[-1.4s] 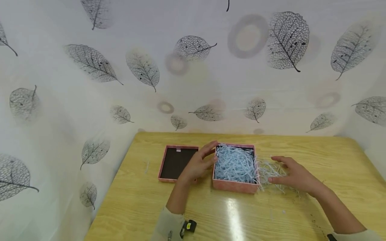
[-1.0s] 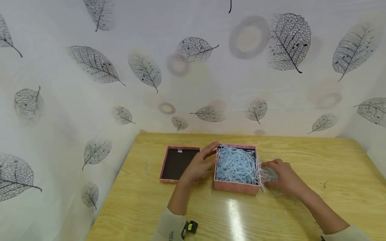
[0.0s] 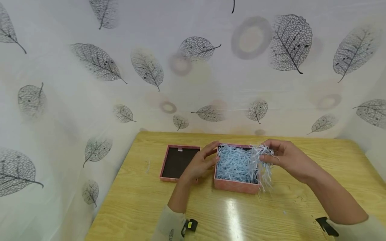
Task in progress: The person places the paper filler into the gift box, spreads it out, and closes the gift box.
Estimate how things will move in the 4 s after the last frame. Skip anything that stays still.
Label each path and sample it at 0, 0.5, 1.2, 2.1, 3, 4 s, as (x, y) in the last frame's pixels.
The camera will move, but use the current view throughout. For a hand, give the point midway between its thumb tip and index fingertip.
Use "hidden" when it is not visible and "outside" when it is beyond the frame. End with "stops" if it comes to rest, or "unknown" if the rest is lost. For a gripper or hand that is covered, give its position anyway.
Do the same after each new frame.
bunch of light blue shredded paper filler: (261, 161) (247, 135) (242, 164) hidden hidden hidden
right hand: (261, 157) (246, 139) (248, 157) (228, 172) (230, 173) (262, 179)

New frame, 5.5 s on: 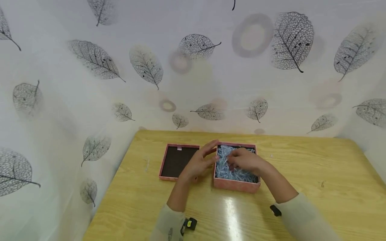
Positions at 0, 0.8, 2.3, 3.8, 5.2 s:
pink gift box lid with ribbon bow: (179, 162) (179, 162) (175, 162) (240, 150) (237, 163)
left hand: (219, 149) (197, 144) (155, 151) (213, 149) (216, 162)
right hand: (228, 161) (237, 154) (191, 149) (266, 153) (255, 164)

